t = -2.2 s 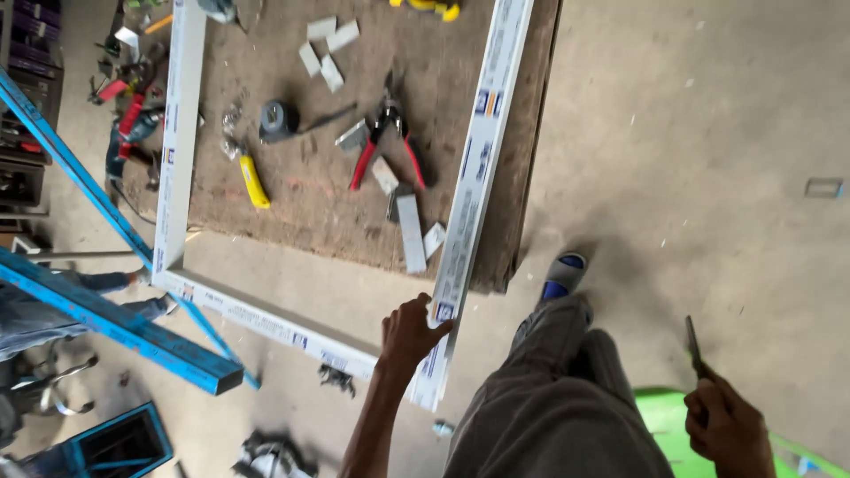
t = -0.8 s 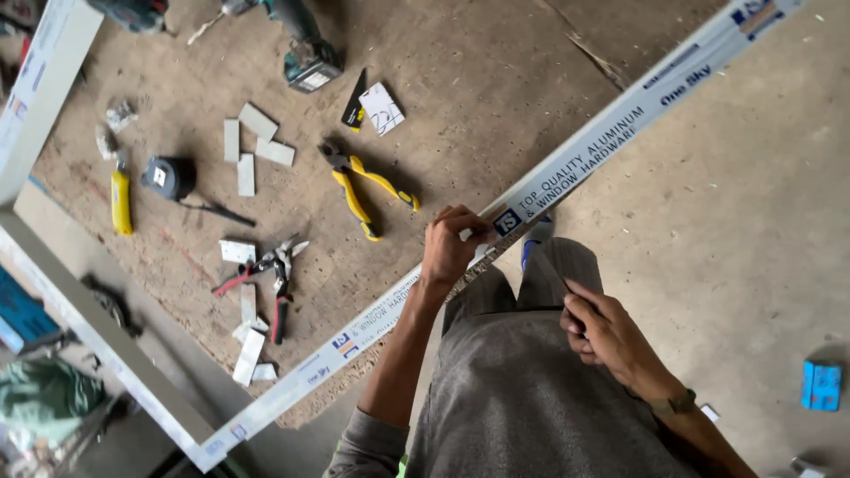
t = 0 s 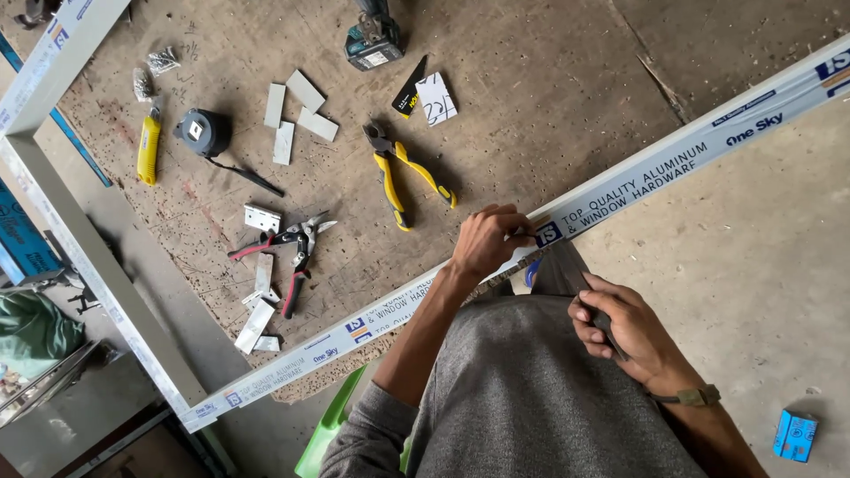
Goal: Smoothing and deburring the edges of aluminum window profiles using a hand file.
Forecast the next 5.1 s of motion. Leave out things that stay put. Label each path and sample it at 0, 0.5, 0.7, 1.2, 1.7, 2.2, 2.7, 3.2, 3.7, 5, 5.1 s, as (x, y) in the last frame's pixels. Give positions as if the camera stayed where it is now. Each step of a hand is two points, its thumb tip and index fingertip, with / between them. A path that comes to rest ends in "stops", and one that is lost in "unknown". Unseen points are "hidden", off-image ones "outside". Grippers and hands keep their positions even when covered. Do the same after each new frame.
flat metal hand file: (592, 305) (560, 297) (553, 293) (532, 279) (535, 280) (532, 279) (528, 275) (529, 267) (523, 268) (560, 255) (567, 253)
white aluminum window frame with printed film: (531, 239) (525, 245) (522, 246) (524, 239) (524, 237) (525, 239) (517, 231) (514, 226) (516, 228) (521, 227) (524, 225)
left hand: (537, 239)/(532, 231) (521, 225)/(502, 240) (510, 217)/(499, 244) (499, 217)/(502, 246) (513, 217)/(504, 226) (511, 217)/(504, 226) (503, 212)/(497, 225) (502, 212)/(496, 225) (503, 211)/(497, 224) (522, 224)/(510, 214) (523, 223)/(510, 212)
right hand: (582, 294)/(573, 273) (552, 291)/(548, 277) (542, 295)/(547, 279) (528, 283)/(517, 279) (532, 283)/(528, 281) (527, 282)/(524, 278) (524, 279)/(515, 275) (525, 273)/(520, 277) (520, 271)/(511, 267) (556, 256)/(550, 258) (561, 257)/(564, 254)

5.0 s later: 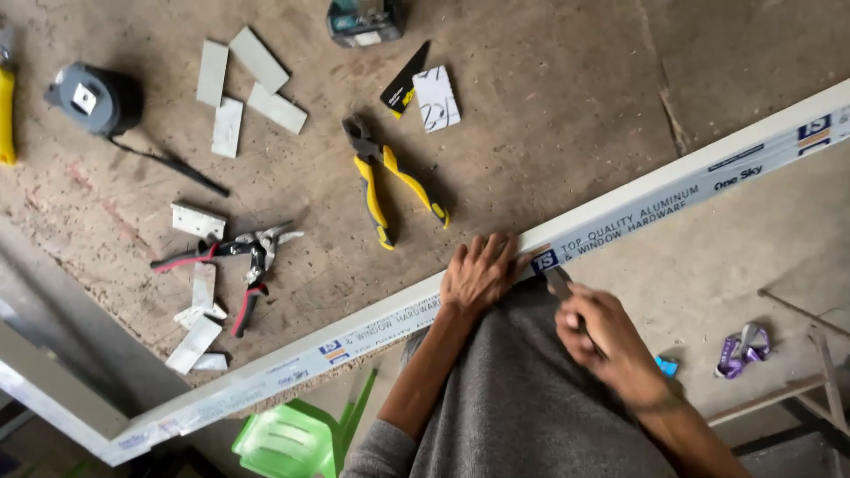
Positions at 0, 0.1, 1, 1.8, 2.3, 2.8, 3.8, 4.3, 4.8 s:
flat metal hand file: (566, 295) (570, 291) (574, 288) (561, 302) (550, 303) (543, 325) (547, 309) (546, 310) (574, 311)
right hand: (564, 298)/(553, 293) (569, 300)/(562, 285) (576, 296)/(569, 300) (556, 300)/(571, 316) (544, 309)/(531, 301) (532, 316)/(540, 330) (538, 298)/(554, 317) (539, 299)/(551, 309) (568, 300)/(576, 314)

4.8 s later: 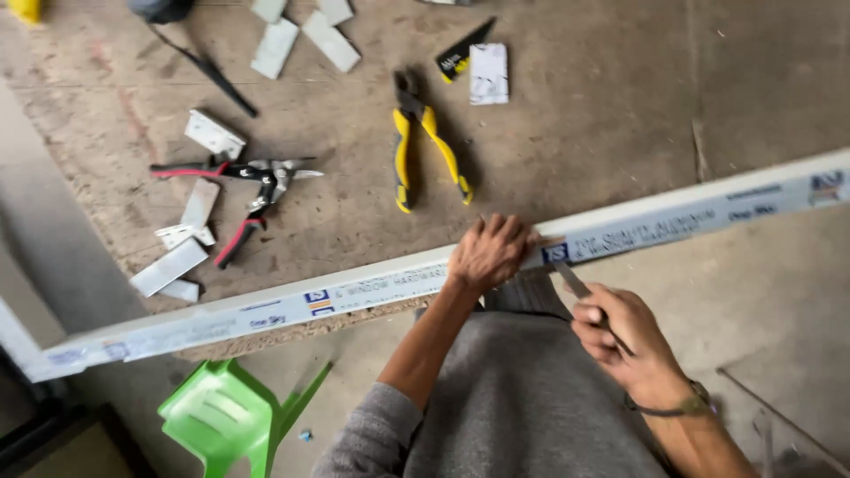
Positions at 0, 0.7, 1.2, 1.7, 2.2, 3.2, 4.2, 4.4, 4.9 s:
flat metal hand file: (584, 295) (603, 286) (584, 272) (587, 279) (572, 281) (552, 291) (548, 290) (550, 292) (550, 281)
right hand: (579, 284)/(586, 297) (591, 283)/(581, 283) (583, 269)/(597, 280) (584, 267)/(592, 282) (562, 283)/(550, 277) (540, 282)/(551, 288) (540, 283)/(538, 287) (537, 281)/(544, 291) (548, 276)/(558, 291)

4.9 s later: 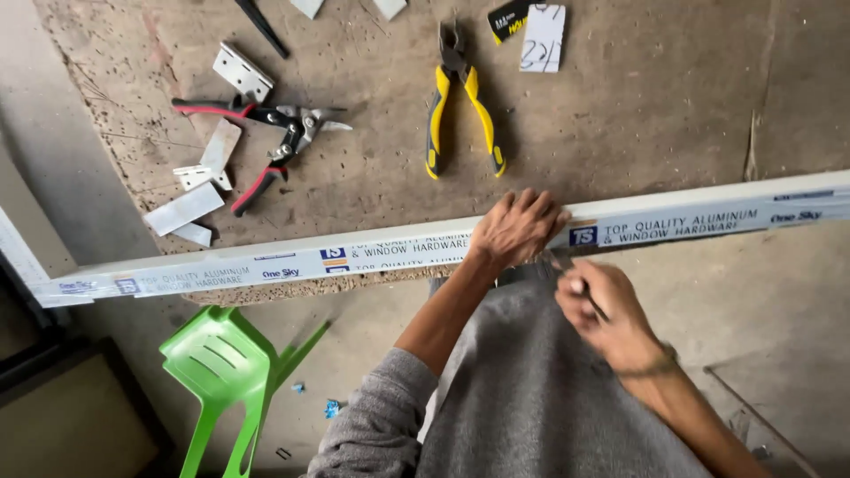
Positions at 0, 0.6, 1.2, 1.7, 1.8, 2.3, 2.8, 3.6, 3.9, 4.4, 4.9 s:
flat metal hand file: (570, 275) (566, 281) (560, 275) (573, 275) (574, 267) (562, 277) (572, 281) (613, 250) (671, 310) (704, 342) (734, 360)
white aluminum window frame with printed film: (570, 230) (568, 231) (566, 233) (567, 230) (570, 228) (570, 232) (576, 235) (467, 231) (569, 218) (579, 216) (620, 195)
left hand: (566, 224)/(547, 222) (566, 223)/(550, 218) (564, 221)/(550, 215) (565, 222)/(549, 219) (566, 221)/(548, 219) (567, 220)/(548, 218) (573, 235)/(568, 221) (564, 216)/(574, 207) (566, 213)/(558, 203) (565, 237)/(562, 197) (553, 229)/(548, 186)
right hand: (568, 269)/(577, 285) (563, 271)/(565, 284) (556, 263)/(569, 274) (574, 265)/(580, 278) (576, 260)/(582, 274) (557, 268)/(569, 280) (592, 280)/(577, 280) (626, 255)/(609, 253) (680, 305)/(646, 281) (698, 339)/(691, 351) (723, 367)/(714, 344)

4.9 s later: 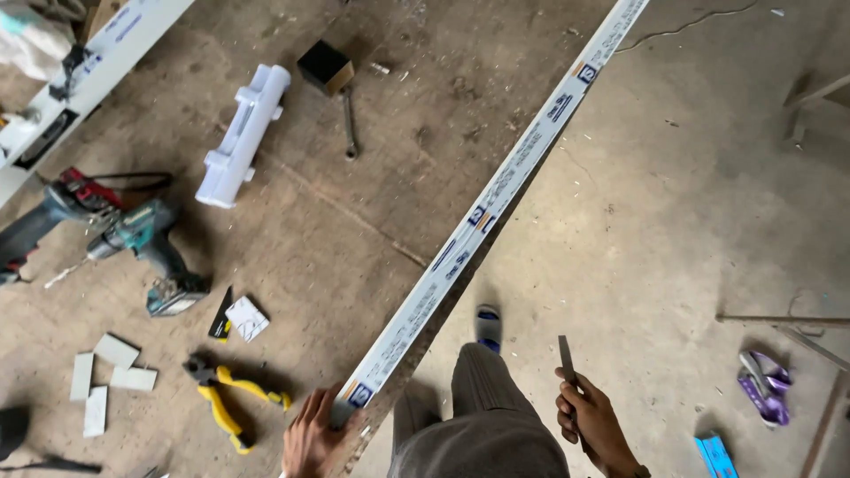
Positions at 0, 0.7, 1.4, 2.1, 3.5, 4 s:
flat metal hand file: (568, 372) (721, 241) (734, 132) (720, 11) (634, 92) (629, 106)
white aluminum window frame with printed film: (392, 345) (555, 134) (599, 62) (595, 72) (572, 112) (578, 99)
left hand: (362, 411)/(343, 384) (565, 154)/(560, 136) (606, 88)/(588, 59) (589, 84)/(581, 73) (570, 109)/(550, 109) (560, 89)/(555, 102)
right hand: (563, 385)/(552, 372) (729, 249)/(707, 248) (741, 137)/(722, 144) (732, 14)/(712, 24) (657, 93)/(628, 103) (621, 100)/(611, 121)

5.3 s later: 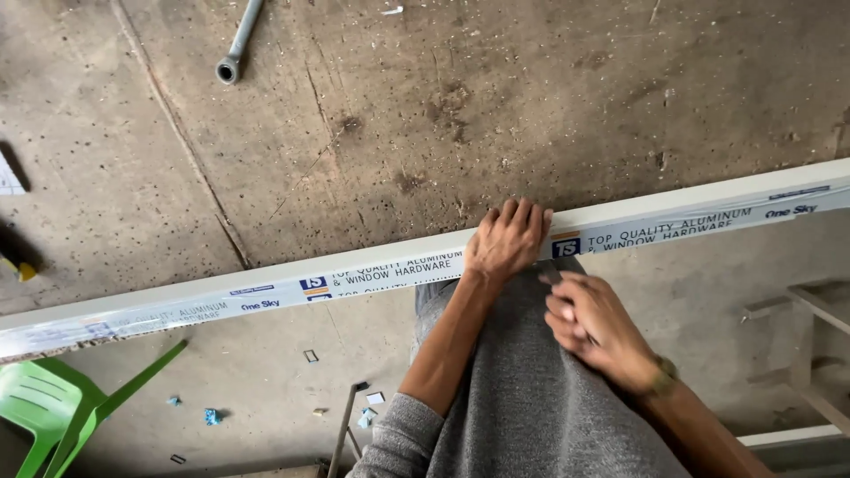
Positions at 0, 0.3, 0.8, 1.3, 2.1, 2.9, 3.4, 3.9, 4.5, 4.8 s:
flat metal hand file: (558, 284) (571, 289) (565, 284) (559, 281) (591, 291) (608, 282) (606, 284) (588, 277) (587, 292) (637, 296)
right hand: (550, 289)/(542, 283) (568, 302)/(558, 287) (560, 290)/(541, 289) (549, 285)/(570, 291) (584, 300)/(567, 290) (602, 283)/(582, 278) (603, 289)/(580, 279) (585, 282)/(573, 273) (587, 305)/(562, 286) (645, 329)/(643, 295)

